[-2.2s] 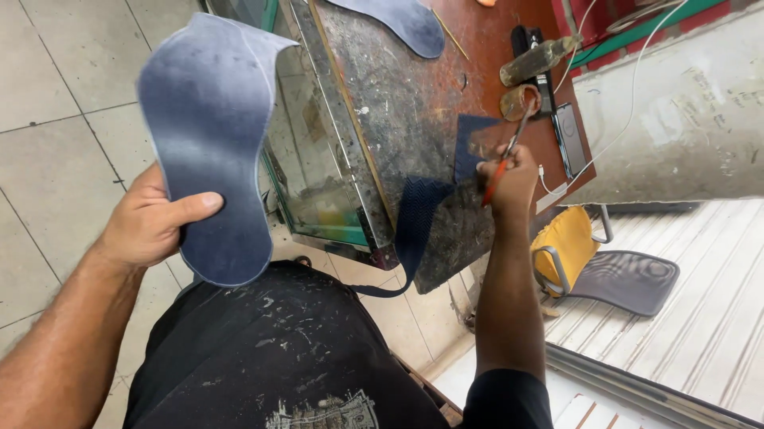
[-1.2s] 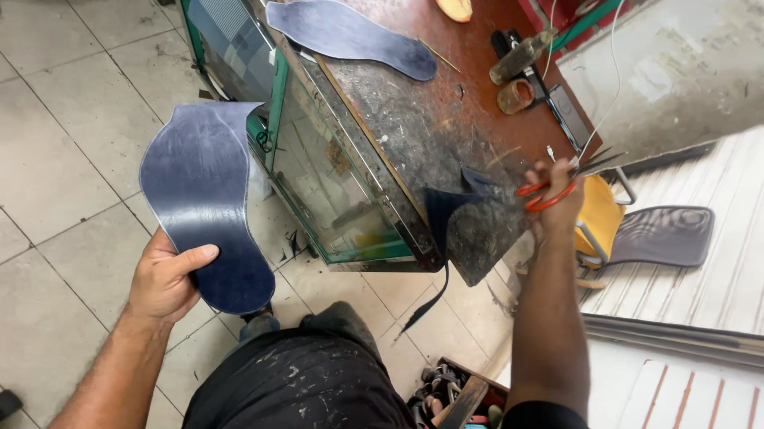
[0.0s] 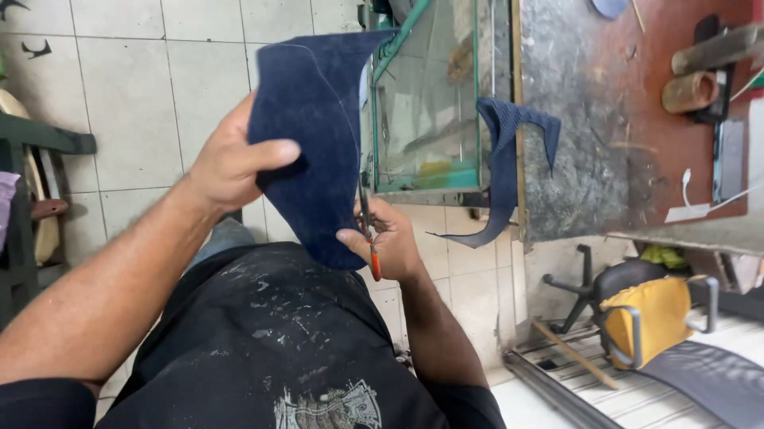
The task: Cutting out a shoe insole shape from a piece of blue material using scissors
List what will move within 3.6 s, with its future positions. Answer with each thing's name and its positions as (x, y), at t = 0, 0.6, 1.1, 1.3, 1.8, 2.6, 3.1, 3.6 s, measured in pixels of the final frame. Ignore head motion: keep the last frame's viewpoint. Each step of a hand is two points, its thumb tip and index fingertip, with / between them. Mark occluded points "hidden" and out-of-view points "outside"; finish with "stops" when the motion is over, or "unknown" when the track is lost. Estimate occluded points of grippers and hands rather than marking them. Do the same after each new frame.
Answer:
blue sole-shaped sheet: (310, 143) (138, 75) (102, 64) (118, 66) (156, 72) (166, 70) (158, 78) (159, 85)
orange-handled scissors: (368, 229) (217, 170) (178, 158) (195, 156) (219, 155) (238, 147) (241, 147) (245, 152)
left hand: (305, 155)/(306, 99) (130, 87)/(113, 28) (104, 89)/(90, 45) (122, 93)/(103, 44) (162, 100)/(147, 53) (168, 100)/(156, 50) (160, 108)/(150, 57) (160, 116)/(153, 67)
right hand: (342, 231)/(355, 210) (185, 165)/(198, 147) (131, 144)/(167, 152) (148, 151)/(181, 157) (176, 149)/(206, 159) (193, 134)/(219, 150) (196, 144)/(224, 155) (204, 149)/(225, 160)

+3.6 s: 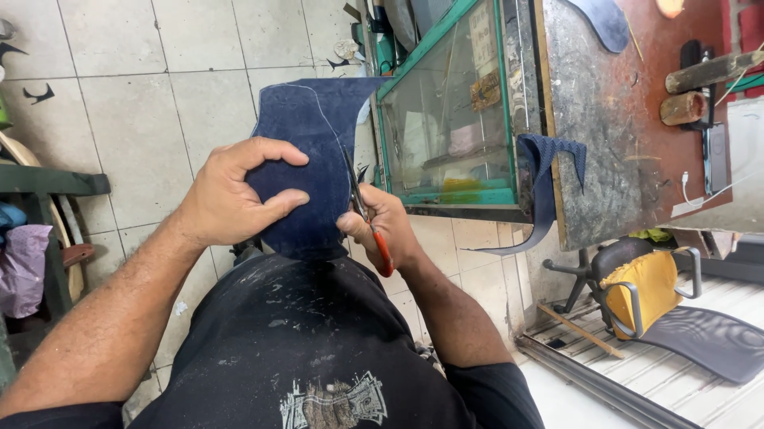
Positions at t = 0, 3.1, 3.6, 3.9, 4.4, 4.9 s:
blue sole-shaped sheet: (306, 170) hidden hidden hidden (468, 154) (423, 153)
orange-handled scissors: (363, 212) hidden hidden hidden (472, 211) (446, 203)
right hand: (334, 215)/(344, 219) (478, 213)/(468, 200) (445, 216)/(429, 193) (469, 212)/(458, 198) (455, 204)/(457, 198) (428, 193)/(420, 187)

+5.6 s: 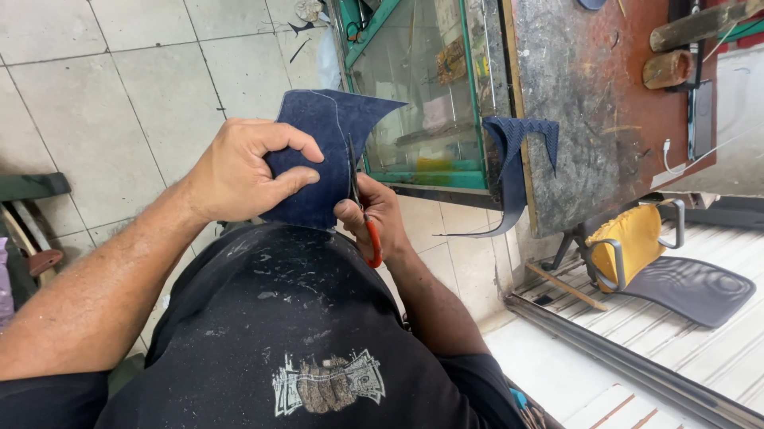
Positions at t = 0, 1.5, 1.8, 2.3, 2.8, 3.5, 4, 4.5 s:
blue sole-shaped sheet: (313, 161) (302, 186) (306, 192) (299, 194) (302, 209) (306, 212) (308, 218) (311, 222)
orange-handled scissors: (361, 207) (354, 208) (356, 207) (355, 209) (358, 217) (355, 221) (353, 228) (355, 229)
left hand: (312, 176)/(316, 158) (299, 199)/(301, 183) (302, 206)/(304, 190) (296, 186)/(296, 169) (306, 194)/(305, 178) (309, 196)/(311, 179) (311, 204)/(312, 186) (311, 206)/(316, 192)
right hand: (330, 196)/(332, 196) (326, 211)/(338, 219) (327, 213)/(339, 216) (330, 230)/(339, 228) (338, 218)/(333, 216) (321, 207)/(326, 218) (313, 221)/(320, 226) (319, 215)/(318, 220)

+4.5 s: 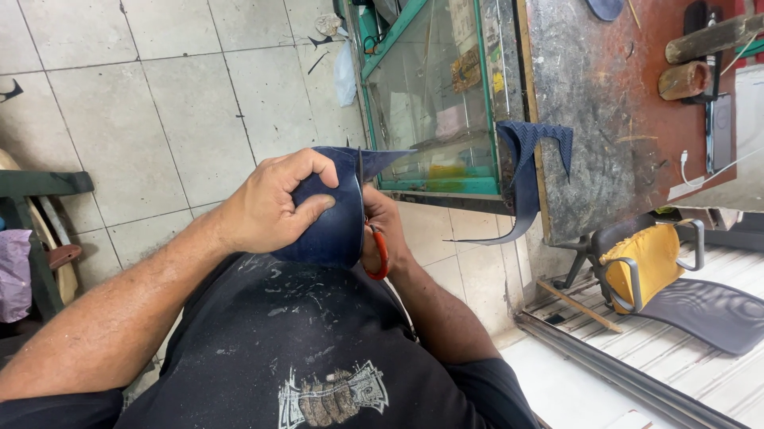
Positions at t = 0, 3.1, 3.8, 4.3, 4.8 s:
blue sole-shaped sheet: (327, 212) hidden (426, 170) (382, 192) (335, 199)
orange-handled scissors: (369, 222) hidden (450, 201) (417, 202) (383, 206)
right hand: (335, 207)/(333, 212) (393, 190)/(382, 171) (423, 184)/(425, 175) (382, 182)/(388, 182) (345, 186)/(354, 182)

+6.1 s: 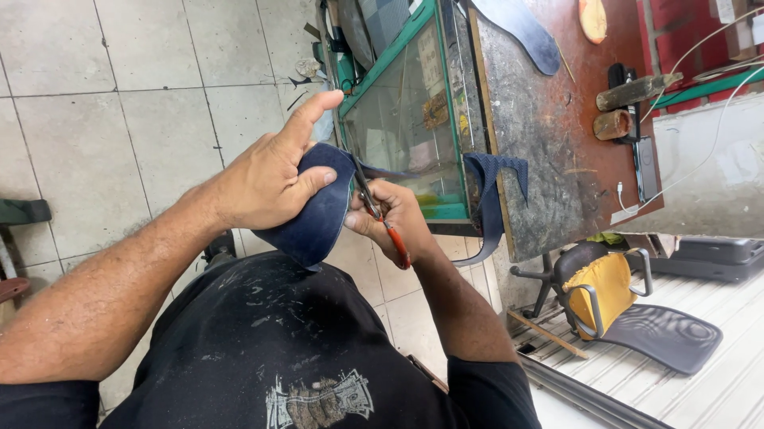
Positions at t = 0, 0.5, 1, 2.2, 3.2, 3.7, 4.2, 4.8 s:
blue sole-shaped sheet: (313, 209) (308, 207) (298, 212) (294, 220) (297, 221) (336, 132) (414, 164) outside
orange-handled scissors: (376, 212) (378, 212) (381, 211) (381, 217) (407, 201) (539, 162) (551, 165) (551, 165)
left hand: (325, 172)/(340, 99) (325, 170)/(341, 88) (329, 178)/(350, 87) (330, 189)/(359, 105) (344, 188)/(367, 114) (321, 96)/(325, 83) (394, 100)/(388, 107) outside
right hand: (344, 217)/(355, 208) (346, 218)/(369, 224) (347, 230)/(365, 218) (353, 228)/(379, 231) (378, 213)/(396, 215) (521, 169)/(546, 158) (457, 231)/(459, 154) (540, 35)/(530, 33)

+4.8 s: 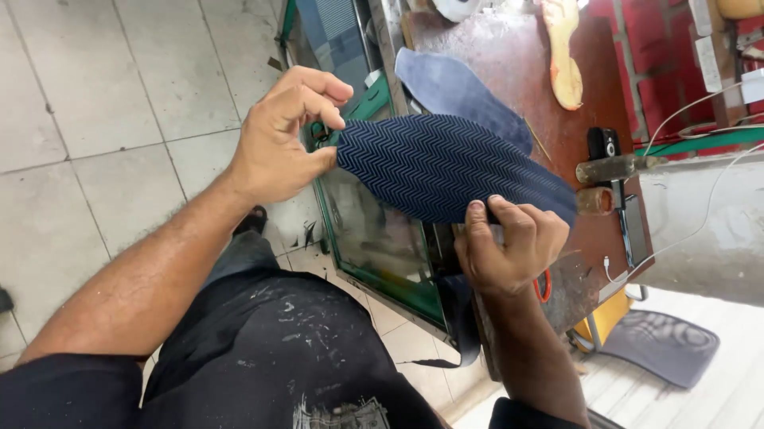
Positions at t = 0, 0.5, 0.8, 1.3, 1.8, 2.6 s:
blue sole-shaped sheet: (454, 167) (423, 127) (436, 101) (428, 113) (427, 109) (432, 119)
blue and white sneaker: (460, 7) (460, 7) (460, 7) (460, 7) outside outside
left hand: (352, 148)/(335, 129) (365, 100)/(351, 97) (382, 77)/(376, 50) (456, 10)/outside outside outside
right hand: (487, 214)/(476, 207) (477, 146)/(474, 122) (466, 120)/(472, 90) (460, 123)/(470, 95) (461, 119)/(470, 93) (461, 130)/(482, 99)

